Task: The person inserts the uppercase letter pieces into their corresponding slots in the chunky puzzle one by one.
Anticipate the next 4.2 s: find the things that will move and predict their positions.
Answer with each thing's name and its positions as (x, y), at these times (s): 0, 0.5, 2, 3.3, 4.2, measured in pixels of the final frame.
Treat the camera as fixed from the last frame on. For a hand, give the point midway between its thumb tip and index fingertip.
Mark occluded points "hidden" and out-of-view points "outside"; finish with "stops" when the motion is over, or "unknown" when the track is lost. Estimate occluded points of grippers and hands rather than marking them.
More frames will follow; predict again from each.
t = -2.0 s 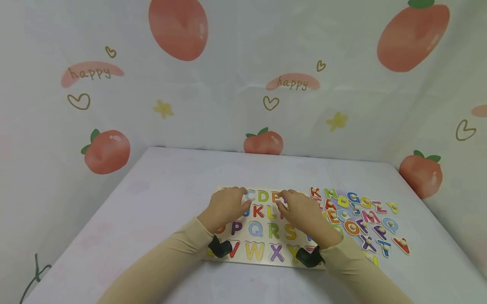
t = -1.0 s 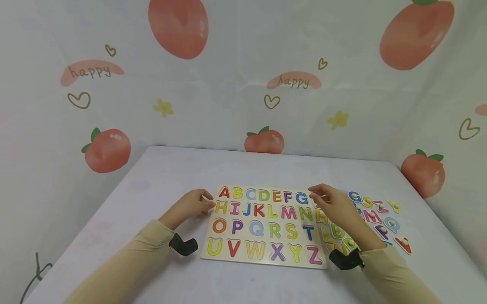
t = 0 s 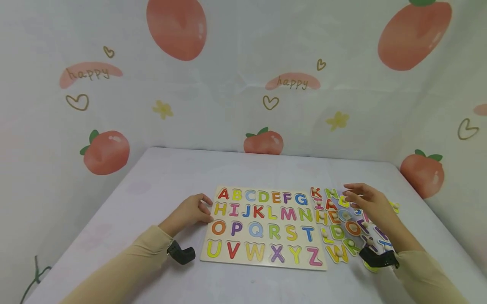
red letter A piece: (330, 204) (330, 204) (330, 203) (237, 189) (223, 194)
right hand: (345, 190) (332, 192) (329, 205) (235, 189) (220, 193)

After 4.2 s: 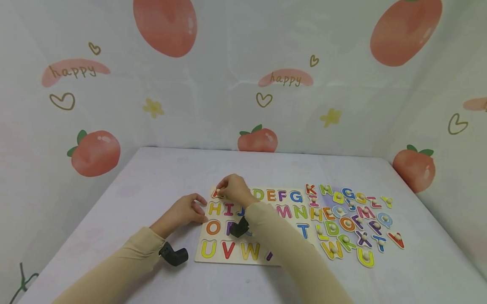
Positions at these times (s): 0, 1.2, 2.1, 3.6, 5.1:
yellow letter B piece: (339, 198) (339, 198) hidden (337, 198) (245, 185)
right hand: (214, 193) (214, 193) (298, 187) (337, 198) (242, 185)

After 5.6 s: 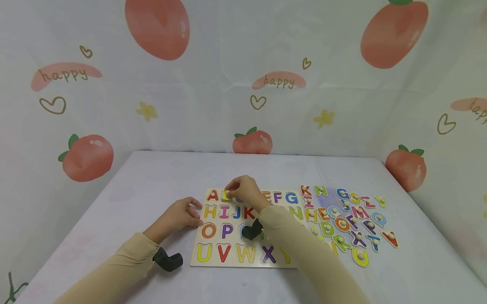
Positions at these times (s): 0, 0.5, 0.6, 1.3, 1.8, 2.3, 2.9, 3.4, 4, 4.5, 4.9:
light blue letter C piece: (334, 212) (334, 212) (334, 212) (334, 212) (334, 212) (334, 212) (334, 212) (333, 211) (332, 209) (306, 185) (268, 185)
right hand: (223, 194) (222, 196) (222, 196) (226, 192) (262, 189) (309, 178) (331, 189) (331, 209) (331, 210) (306, 186) (266, 185)

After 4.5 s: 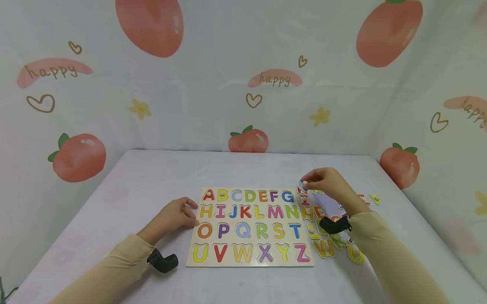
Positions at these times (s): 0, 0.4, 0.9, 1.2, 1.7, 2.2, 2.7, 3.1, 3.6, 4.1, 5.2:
light blue letter C piece: (303, 184) (265, 184) (238, 192) stops
green letter D piece: (321, 227) (321, 227) (321, 227) (321, 227) (321, 227) (321, 227) (321, 227) (321, 227) (321, 227) (324, 226) (311, 210)
right hand: (302, 185) (263, 184) (235, 191) (232, 195) (231, 196) (236, 190) (269, 177) (304, 182) (318, 212) (321, 227) (310, 213)

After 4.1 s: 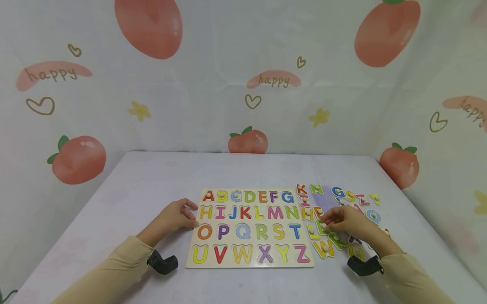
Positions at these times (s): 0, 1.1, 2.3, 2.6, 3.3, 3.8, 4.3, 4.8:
green letter D piece: (323, 226) (311, 211) (250, 195) stops
right hand: (321, 228) (310, 214) (248, 194) (247, 195) (246, 197) (270, 192) (313, 196) (325, 207)

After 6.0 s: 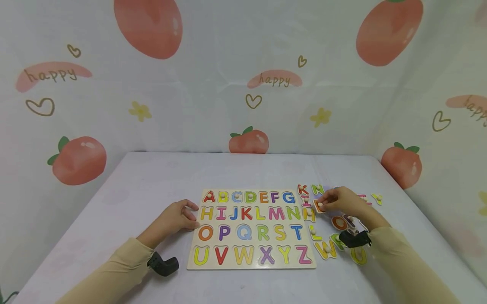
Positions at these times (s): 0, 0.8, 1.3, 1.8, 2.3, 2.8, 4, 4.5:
orange letter E piece: (320, 206) (265, 195) stops
right hand: (318, 208) (263, 196) (261, 198) (260, 199) (269, 194) (311, 190) (349, 219) (350, 221)

